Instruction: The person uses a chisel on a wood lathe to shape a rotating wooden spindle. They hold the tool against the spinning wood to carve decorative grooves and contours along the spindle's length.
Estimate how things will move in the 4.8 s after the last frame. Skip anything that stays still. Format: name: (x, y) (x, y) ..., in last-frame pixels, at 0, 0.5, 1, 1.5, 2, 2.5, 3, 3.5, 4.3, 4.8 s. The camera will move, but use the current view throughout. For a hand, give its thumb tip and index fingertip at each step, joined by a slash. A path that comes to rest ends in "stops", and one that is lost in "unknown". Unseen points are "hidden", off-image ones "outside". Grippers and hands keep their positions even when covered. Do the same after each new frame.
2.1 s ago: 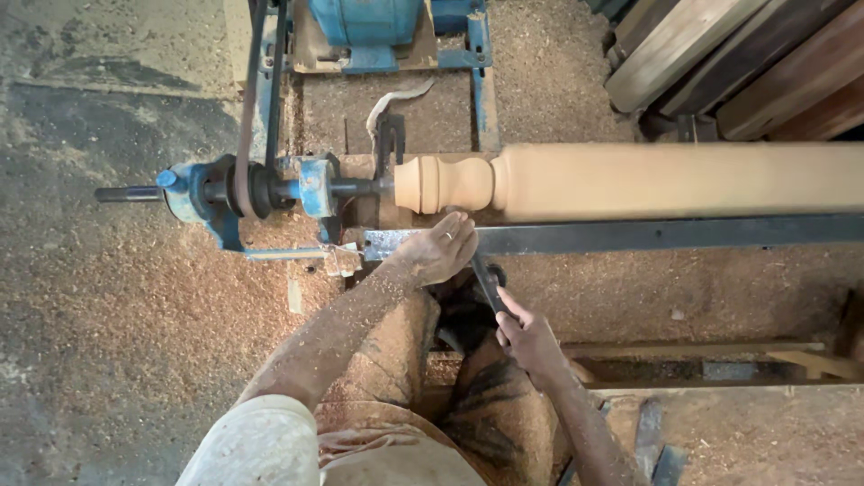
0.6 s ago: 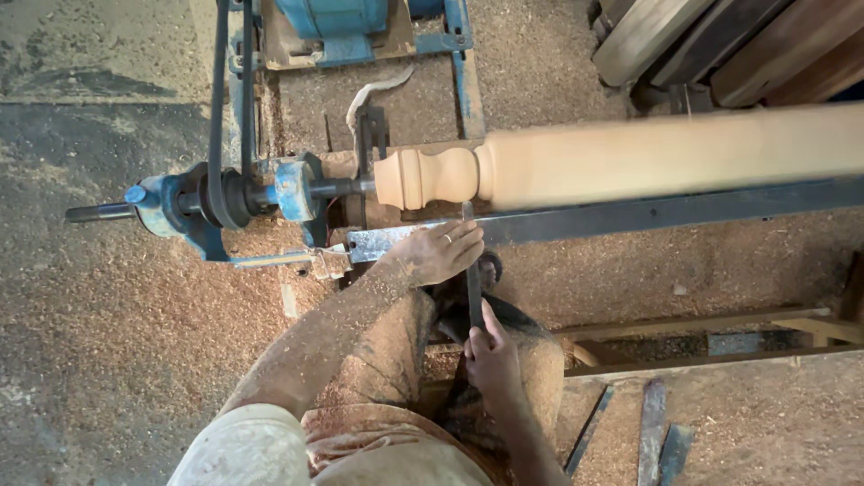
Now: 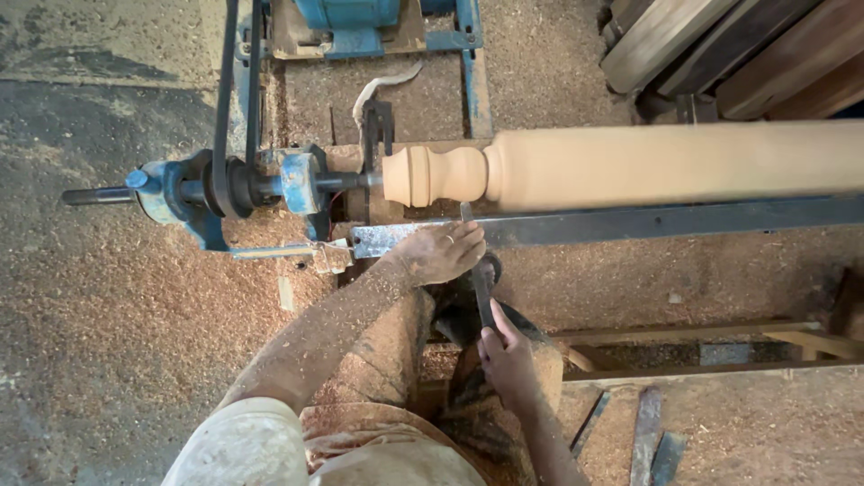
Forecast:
dark round-nosed turning chisel: (482, 290) (476, 288) (477, 287) (488, 286) (486, 283) (479, 287) (485, 284) (469, 285) stops
right hand: (483, 332)/(487, 301) (475, 331)/(480, 302) (470, 330)/(480, 299) (492, 328)/(497, 296) (492, 325)/(497, 295) (477, 332)/(485, 300) (489, 325)/(492, 293) (467, 328)/(473, 299) (451, 324)/(464, 296) (461, 326)/(470, 297)

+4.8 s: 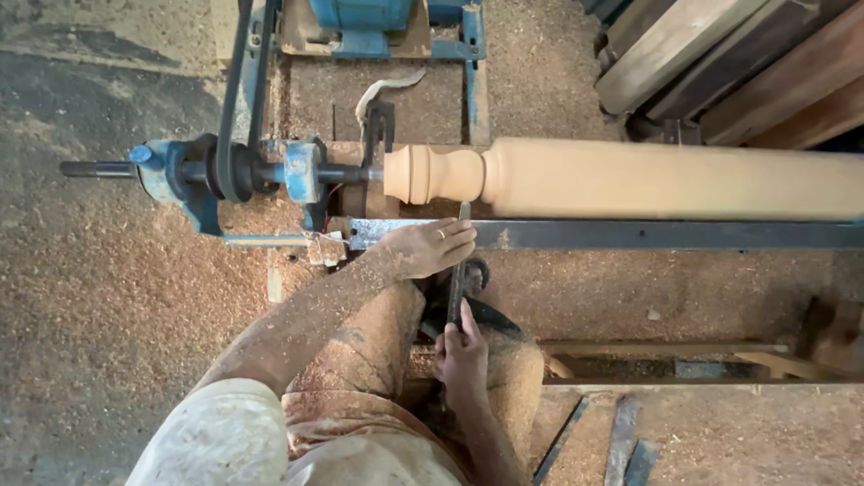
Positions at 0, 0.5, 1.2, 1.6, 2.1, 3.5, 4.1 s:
right hand: (447, 328)/(458, 301) (462, 329)/(469, 300) (464, 328)/(471, 297) (452, 330)/(461, 303) (458, 332)/(467, 303) (466, 322)/(470, 294) (453, 329)/(460, 300)

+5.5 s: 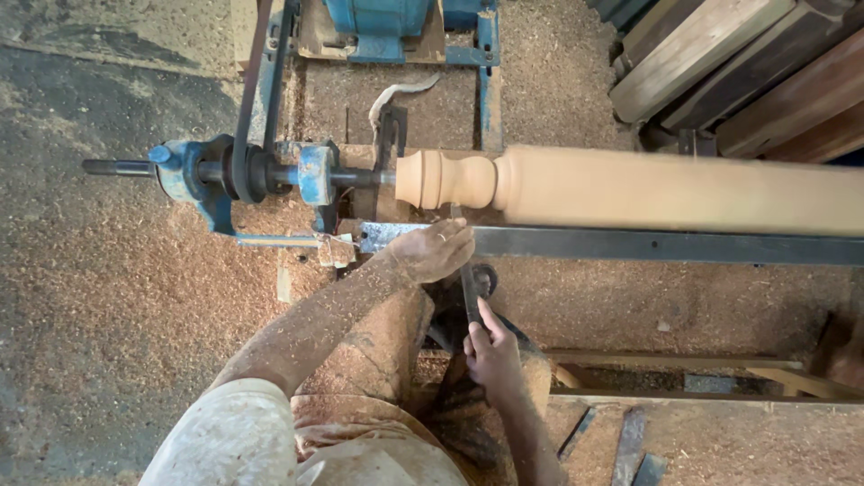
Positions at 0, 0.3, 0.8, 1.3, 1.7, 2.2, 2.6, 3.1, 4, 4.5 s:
right hand: (471, 327)/(476, 300) (474, 323)/(477, 296) (481, 322)/(484, 294) (448, 338)/(454, 312) (455, 337)/(462, 309) (456, 339)/(460, 312) (472, 339)/(475, 312) (461, 340)/(467, 314) (459, 335)/(464, 310) (473, 335)/(477, 308)

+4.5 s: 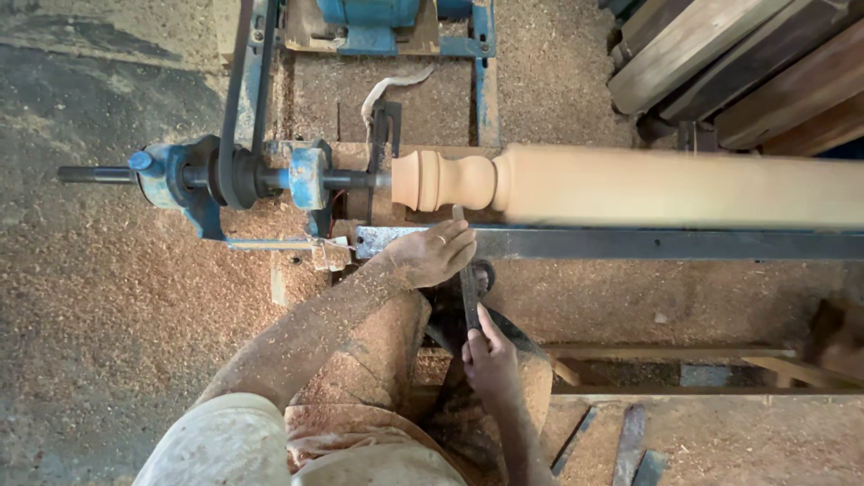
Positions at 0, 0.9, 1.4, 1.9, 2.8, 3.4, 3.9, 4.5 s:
dark round-nosed turning chisel: (468, 292) (473, 289) (464, 295) (460, 291) (445, 294) (448, 288) (435, 293) (439, 294)
left hand: (454, 263)/(469, 241) (453, 259)/(468, 234) (446, 263)/(465, 236) (436, 257)/(463, 228) (434, 255)/(455, 233) (432, 251)/(449, 227) (424, 247)/(459, 228) (426, 250)/(456, 225)
right hand: (472, 333)/(475, 306) (479, 330)/(481, 302) (477, 337)/(476, 307) (468, 332)/(471, 303) (445, 333)/(448, 304) (457, 328)/(458, 298) (429, 331)/(436, 305) (432, 334)/(439, 307)

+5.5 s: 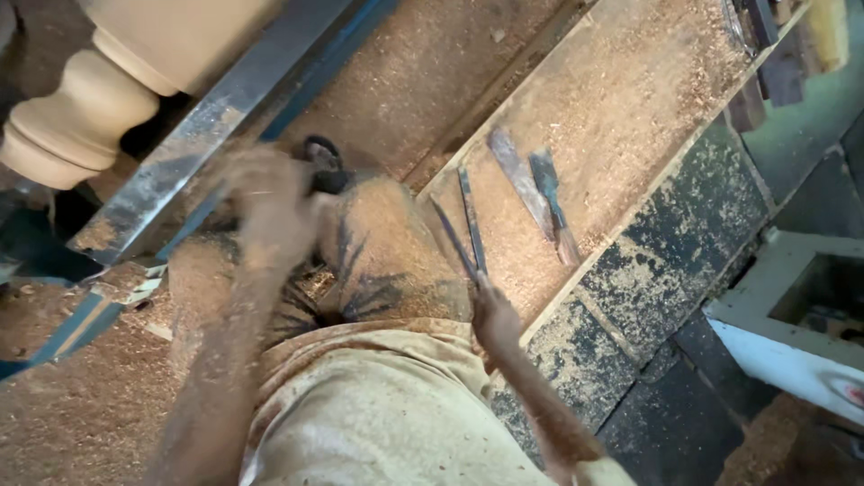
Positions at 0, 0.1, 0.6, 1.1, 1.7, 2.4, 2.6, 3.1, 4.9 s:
dark round-nosed turning chisel: (459, 246) (469, 265) hidden hidden hidden hidden hidden hidden hidden
narrow flat-tipped steel chisel: (474, 232) (474, 232) (572, 302) (372, 221) (364, 215) (369, 219) (369, 217) (370, 217) (354, 224)
left hand: (330, 200)/(299, 162) (409, 255)/(432, 210) (327, 213)/(280, 183) (379, 217)/(394, 182) (378, 213)/(386, 177) (371, 204)/(377, 172) (373, 206)/(378, 173) (373, 204)/(377, 170) (301, 238)/(340, 164)
right hand: (473, 294)/(478, 270) (482, 302)/(487, 286) (566, 309)/(572, 305) (449, 246)/(442, 230) (442, 246)/(434, 221) (437, 240)/(430, 215) (438, 239)/(430, 214) (439, 239)/(432, 215) (436, 231)/(432, 206)

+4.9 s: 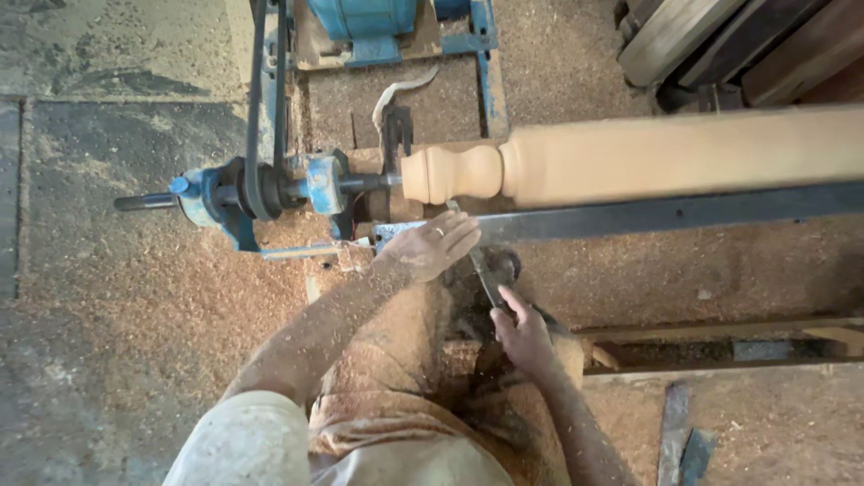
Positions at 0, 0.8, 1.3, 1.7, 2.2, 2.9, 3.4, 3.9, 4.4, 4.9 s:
narrow flat-tipped steel chisel: (486, 277) (482, 287) (489, 288) (491, 284) (488, 287) (426, 310) (432, 298) (428, 294) (417, 292) (419, 288)
left hand: (405, 263)/(474, 215) (443, 265)/(468, 241) (447, 272)/(473, 244) (445, 271)/(474, 240) (441, 273)/(469, 242) (420, 272)/(451, 248) (445, 265)/(462, 238) (445, 261)/(462, 236) (447, 257)/(459, 228) (451, 257)/(463, 226)
right hand: (495, 314)/(499, 288) (496, 309)/(498, 288) (501, 312)/(505, 296) (503, 305)/(506, 288) (499, 312)/(501, 295) (428, 321)/(412, 318) (426, 316)/(426, 298) (419, 310)/(418, 304) (411, 303)/(403, 307) (412, 306)/(408, 292)

